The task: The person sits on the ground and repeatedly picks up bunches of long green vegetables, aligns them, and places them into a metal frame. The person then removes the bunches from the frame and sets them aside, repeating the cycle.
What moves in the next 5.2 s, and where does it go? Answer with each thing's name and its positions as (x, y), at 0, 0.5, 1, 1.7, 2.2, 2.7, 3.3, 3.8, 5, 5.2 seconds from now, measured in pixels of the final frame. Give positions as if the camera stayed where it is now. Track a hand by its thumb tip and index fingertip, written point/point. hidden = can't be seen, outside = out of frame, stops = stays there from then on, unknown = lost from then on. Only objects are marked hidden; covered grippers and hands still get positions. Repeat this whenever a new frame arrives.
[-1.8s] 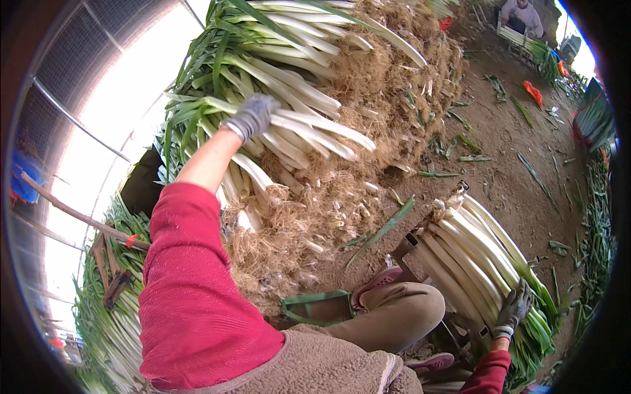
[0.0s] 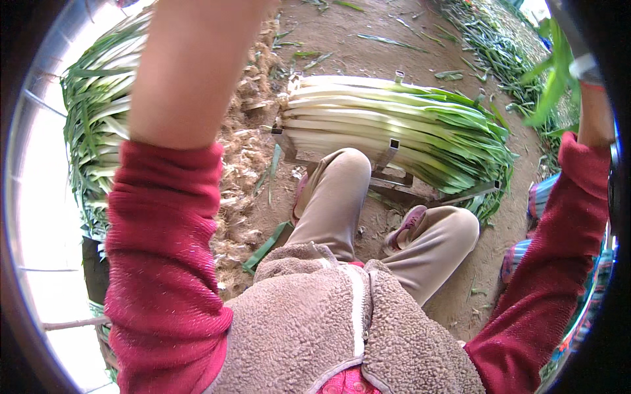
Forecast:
small bunch of long green onions: (557, 74) (378, 107) (361, 104) (350, 98) (355, 93) (357, 70) (371, 89) (397, 98) (372, 103) (372, 103)
right hand: outside (407, 125)/(401, 98) (426, 113)/(415, 97) (379, 90)/(374, 82) (396, 125)/(389, 114) (405, 80)/(393, 66) (376, 91)/(372, 87) (437, 101)/(438, 103) (413, 158)/(406, 137) (416, 146)/(405, 128)

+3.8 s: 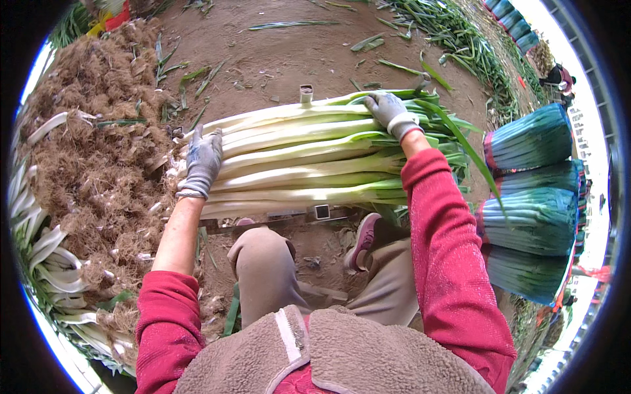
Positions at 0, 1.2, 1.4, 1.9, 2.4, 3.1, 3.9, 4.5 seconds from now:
small bunch of long green onions: (311, 118) (276, 170) (276, 170) (276, 92) (295, 117) hidden hidden hidden
left hand: (228, 135)/(224, 127) (277, 210)/(278, 201) (272, 219)/(265, 195) (242, 109)/(242, 95) (243, 133)/(239, 119) (297, 133)/(290, 109) (280, 163)/(274, 139) (276, 168)/(272, 144)
right hand: (364, 100)/(366, 99) (351, 199)/(336, 177) (352, 190)/(331, 174) (372, 86)/(348, 64) (359, 113)/(355, 97) (400, 101)/(397, 96) (374, 221)/(383, 205) (443, 177)/(442, 166)

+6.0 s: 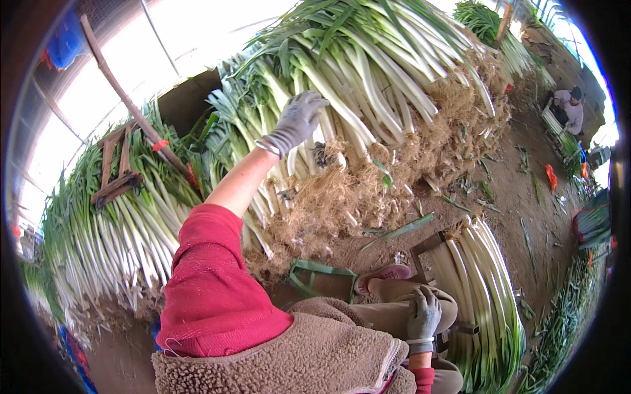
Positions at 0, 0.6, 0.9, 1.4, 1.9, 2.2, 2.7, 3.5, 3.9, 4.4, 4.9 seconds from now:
pair of long green onions: (317, 87) (344, 99) (342, 102) (326, 114) (370, 180) (427, 163) (443, 169) (547, 314) (468, 297) (462, 291) (472, 301)
left hand: (320, 115)/(327, 105) (372, 113)/(389, 106) (368, 116)/(376, 115) (359, 146)/(366, 137) (422, 273)/(442, 261) (564, 237)/(570, 212) outside (546, 295)/(550, 297) (470, 246)/(470, 253) (465, 244)/(455, 257) (487, 277)/(491, 268)
right hand: (413, 302)/(416, 291) (407, 299)/(410, 288) (408, 303)/(411, 290) (411, 305)/(415, 294) (407, 305)/(423, 286) (442, 289)/(524, 250) (545, 268)/(605, 171) (540, 352)/(563, 325) (473, 299)/(488, 274) (481, 285)/(484, 275) (479, 284)/(481, 279)

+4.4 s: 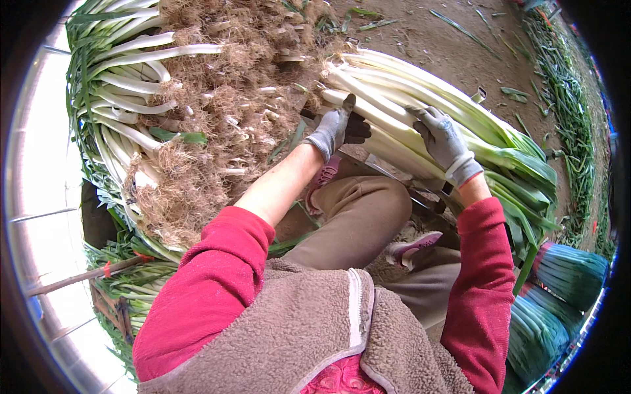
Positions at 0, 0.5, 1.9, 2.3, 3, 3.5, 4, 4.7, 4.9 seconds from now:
pair of long green onions: (419, 128) (440, 131) (435, 128) (435, 128) (435, 128) (435, 128) (435, 128) hidden hidden
single long green onion: (143, 57) (143, 57) (143, 57) (143, 57) (143, 57) (143, 57) (138, 62) (268, 137) (464, 347)
left hand: (354, 94)/(362, 113) (415, 109)/(412, 95) (432, 120)/(433, 97) (429, 122)/(433, 100) (443, 132)/(443, 106) (406, 105)/(405, 88) (197, 42)/(208, 40) (208, 72)/(243, 55) (488, 116)/(477, 97)
right hand: (415, 124)/(408, 110) (414, 122)/(411, 115) (508, 198)/(518, 186) (515, 185)/(523, 177) (489, 163)/(500, 144) (470, 156)/(479, 136) (471, 159)/(479, 138) (468, 153)/(477, 134) (505, 185)/(519, 163)

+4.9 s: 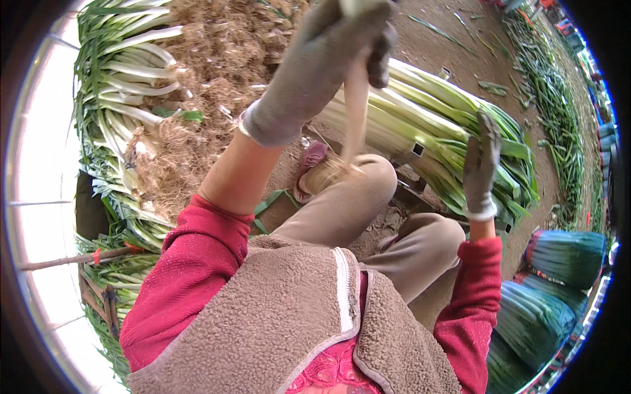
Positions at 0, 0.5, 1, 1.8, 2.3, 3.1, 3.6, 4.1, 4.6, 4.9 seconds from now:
single long green onion: (357, 59) (409, 138) (408, 115) (397, 121) (395, 123) (399, 128) (394, 124) (393, 126) (412, 133) (412, 133)
left hand: (382, 20)/(386, 22) (431, 163)/(436, 152) (333, 109)/(335, 119) (329, 97)/(335, 96) (330, 106)/(341, 102) (342, 110)/(333, 94) (334, 120)/(332, 106) (359, 133)/(360, 121) (393, 142)/(395, 131) (396, 136)/(394, 130)
right hand: (472, 138)/(480, 115) (476, 200)/(477, 168) (465, 172)/(464, 151) (461, 160)/(459, 154) (454, 164)/(455, 159) (443, 158)/(444, 149) (440, 176)/(439, 164) (470, 205)/(467, 185) (459, 200)/(459, 183) (482, 217)/(482, 207)

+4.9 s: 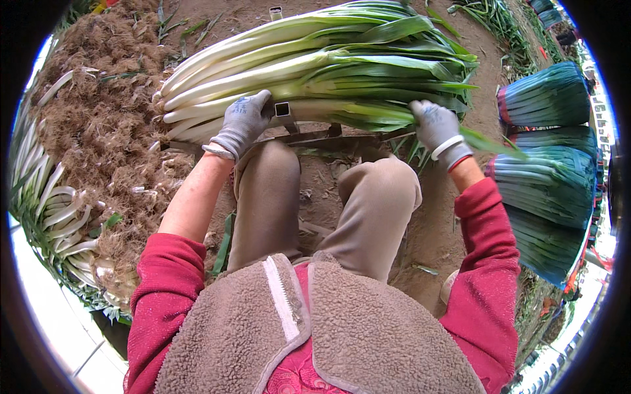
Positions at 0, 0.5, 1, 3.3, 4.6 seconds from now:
single long green onion: (44, 195) (44, 195) (44, 195) outside (243, 82)
left hand: (271, 107)/(266, 103) (270, 112)/(269, 104) (259, 127)/(254, 111) (70, 71)/(79, 51) (236, 109)/(247, 117)
right hand: (421, 119)/(413, 109) (442, 118)/(440, 114) (442, 119)/(442, 107) outside (369, 68)/(344, 49)

